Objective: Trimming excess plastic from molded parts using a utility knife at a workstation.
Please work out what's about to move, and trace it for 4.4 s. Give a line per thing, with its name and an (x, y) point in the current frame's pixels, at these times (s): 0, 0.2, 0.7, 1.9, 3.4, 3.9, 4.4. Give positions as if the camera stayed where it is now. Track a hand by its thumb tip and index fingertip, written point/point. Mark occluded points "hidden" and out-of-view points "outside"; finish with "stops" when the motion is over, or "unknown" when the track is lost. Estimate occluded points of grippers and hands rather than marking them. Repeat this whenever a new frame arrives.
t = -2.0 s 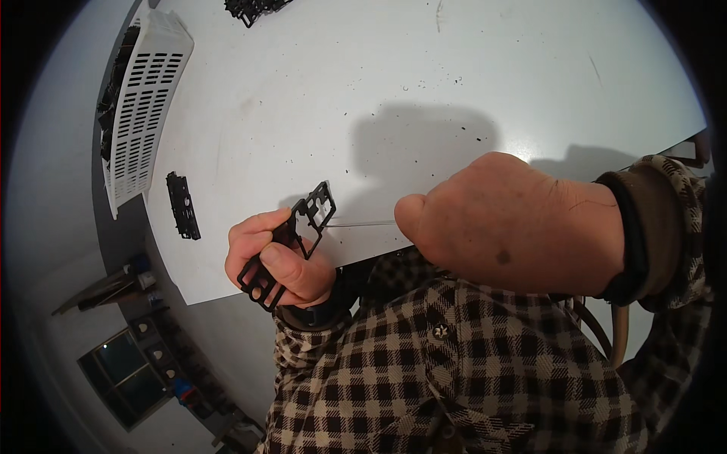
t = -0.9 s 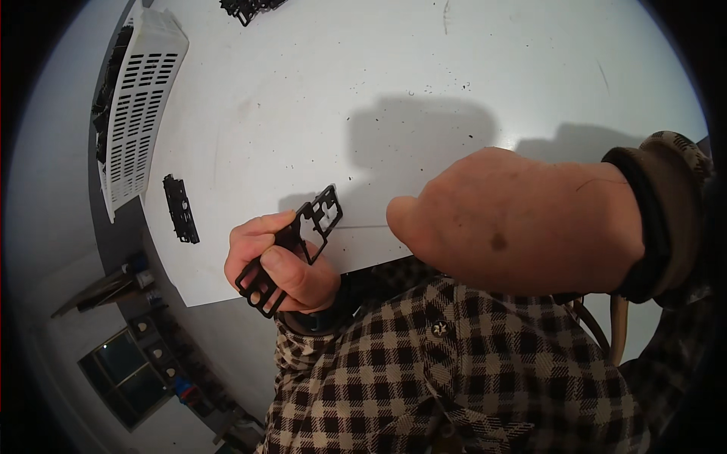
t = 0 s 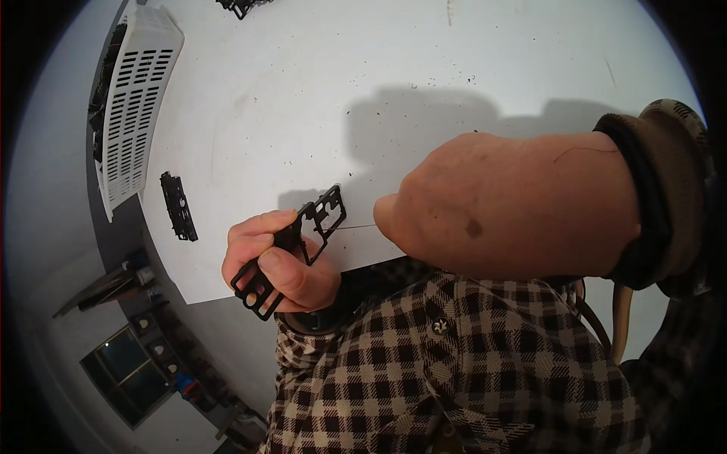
black molded plastic frame: (292, 238) (293, 242) (291, 244) (316, 255) (312, 255) (302, 257) (318, 269)
knife with turquoise handle: (367, 226) (362, 226) (360, 229) (373, 242) (410, 227) (416, 238) (409, 247)
left hand: (264, 249)/(263, 229) (267, 256)/(259, 236) (264, 257)/(264, 235) (298, 281)/(289, 250) (294, 278)/(284, 248) (279, 279)/(267, 251) (313, 295)/(288, 273)
right hand: (469, 235)/(464, 222) (459, 232)/(456, 224) (442, 228)/(441, 221) (445, 254)/(441, 241) (483, 236)/(482, 230) (482, 242)/(486, 243) (484, 259)/(485, 257)

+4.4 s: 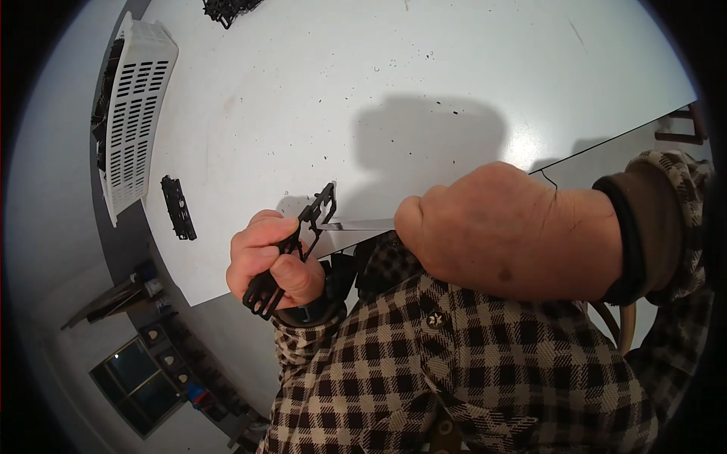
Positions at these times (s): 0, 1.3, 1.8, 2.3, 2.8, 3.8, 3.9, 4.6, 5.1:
black molded plastic frame: (292, 243) (312, 243) (298, 238) (301, 236) (304, 238) (319, 242) (318, 244) (315, 247) (321, 251)
knife with turquoise handle: (386, 224) (372, 215) (392, 215) (389, 214) (367, 214) (368, 209) (366, 209) (357, 208) (351, 203)
left hand: (285, 265)/(266, 249) (305, 269)/(275, 244) (284, 264)/(267, 246) (281, 271)/(263, 238) (293, 288)/(274, 241) (308, 289)/(288, 242) (309, 292)/(289, 245) (301, 298)/(284, 247) (308, 305)/(292, 252)
right hand: (465, 234)/(465, 230) (476, 250)/(395, 216) (494, 254)/(432, 215) (486, 239)/(458, 213) (466, 225)/(459, 213) (469, 214)/(469, 205) (469, 212)/(469, 202) (447, 201)/(448, 194) (429, 197)/(435, 193)

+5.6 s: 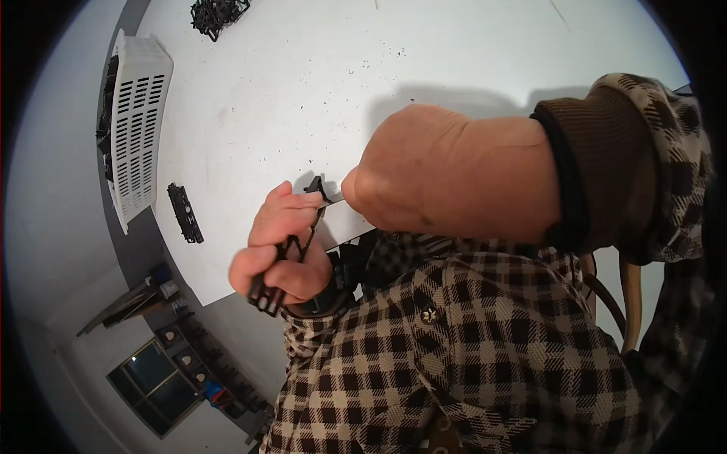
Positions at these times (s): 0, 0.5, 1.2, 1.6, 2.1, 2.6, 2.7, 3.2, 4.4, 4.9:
black molded plastic frame: (292, 243) (270, 220) (272, 233) (260, 236) (320, 137) (315, 135) (320, 134) (310, 135) (297, 142) (301, 138)
knife with turquoise handle: (335, 200) (351, 176) (352, 193) (363, 152) (377, 130) (348, 180) (346, 179) (419, 223) (380, 204) (396, 195)
left hand: (279, 291)/(262, 245) (241, 247)/(236, 211) (244, 244)/(249, 209) (186, 261)/(205, 233) (241, 182)/(243, 168) (324, 184)/(318, 169) (322, 184)/(314, 171) (306, 201)/(293, 192) (316, 203)/(316, 215) (317, 201)/(315, 216)
right hand: (434, 199)/(423, 191) (423, 170)/(424, 164) (412, 198)/(427, 190) (367, 190)/(387, 183) (372, 164)/(388, 144) (370, 204)/(364, 190) (372, 204)/(364, 191) (473, 228)/(460, 221) (482, 240)/(472, 220) (460, 205)/(460, 197)

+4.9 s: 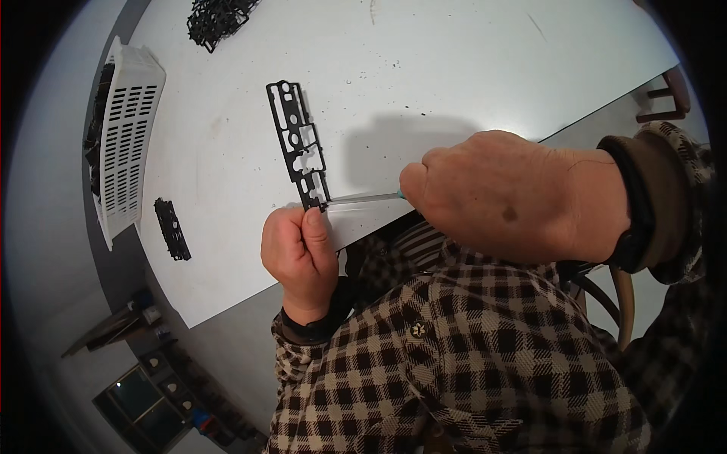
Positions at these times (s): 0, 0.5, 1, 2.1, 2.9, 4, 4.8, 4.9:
black molded plastic frame: (298, 145) (308, 146) (317, 142) (310, 140) hidden (309, 138) (314, 136) (324, 136)
knife with turquoise handle: (393, 195) (400, 199) (399, 202) (388, 201) (389, 214) (383, 209) (383, 191) (389, 207)
left hand: (313, 207)/(310, 222) (319, 206)/(315, 219) (329, 205)/(324, 215) (317, 205)/(314, 213) unknown
right hand: (453, 202)/(453, 193) (461, 200)/(462, 196) (471, 211)/(475, 203) (473, 226)/(464, 210) (476, 249)/(464, 224) (453, 226)/(450, 210) (443, 204)/(446, 192) (444, 210)/(445, 197)

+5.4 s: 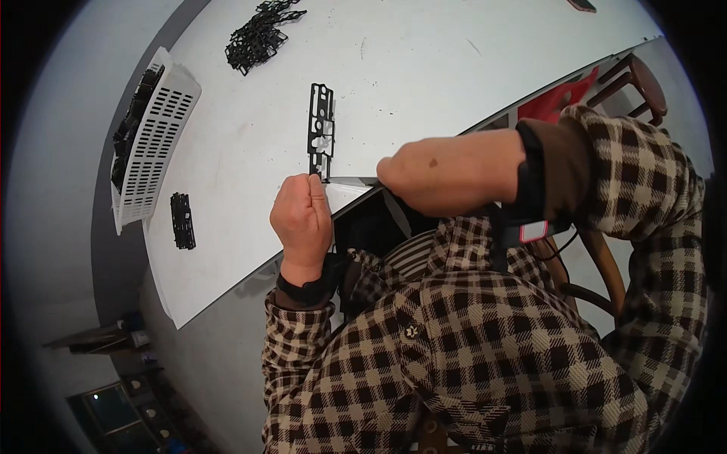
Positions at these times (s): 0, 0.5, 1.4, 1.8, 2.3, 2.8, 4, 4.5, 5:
black molded plastic frame: (320, 134) (319, 136) (195, 85) (228, 63) (240, 66) (232, 75) (233, 74) (218, 81) (233, 73)
knife with turquoise handle: (370, 182) (369, 179) (243, 78) (252, 63) (263, 66) (263, 66) (257, 85) (270, 45) (270, 51)
left hand: (315, 176)/(313, 191) (315, 178)/(312, 193) (223, 131)/(236, 127) (249, 99)/(248, 99) (260, 107)/(260, 112) (256, 110)/(252, 118) (251, 112)/(249, 121) (242, 110)/(244, 118) (255, 110)/(255, 117)
right hand: (411, 189)/(415, 184) (417, 189)/(419, 179) (236, 110)/(249, 112) (250, 84)/(261, 89) (262, 90)/(265, 98) (257, 87)/(259, 100) (259, 100)/(281, 94) (253, 78)/(264, 86) (256, 81)/(262, 85)

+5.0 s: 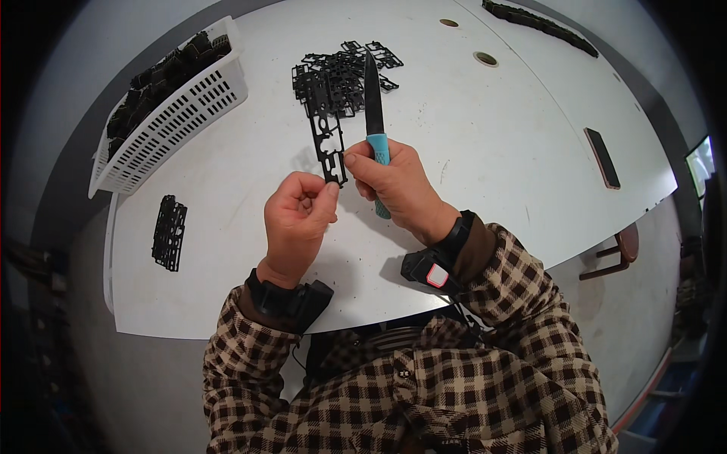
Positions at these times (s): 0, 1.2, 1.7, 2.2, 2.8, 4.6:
black molded plastic frame: (326, 129) (320, 125) (303, 123) (313, 126) (331, 132) (293, 269)
knife with turquoise handle: (376, 133) (364, 142) (375, 133) (367, 140) (361, 146) (355, 298)
left hand: (331, 187)/(326, 193) (331, 189)/(325, 188) (319, 180)/(317, 181) (324, 183)/(323, 184) (344, 198)/(335, 202) (285, 263)/(282, 258)
right hand: (348, 156)/(348, 161) (341, 170)/(347, 174) (347, 165)/(355, 169) (342, 164)/(344, 169) (345, 176)/(349, 177) (411, 327)/(378, 295)

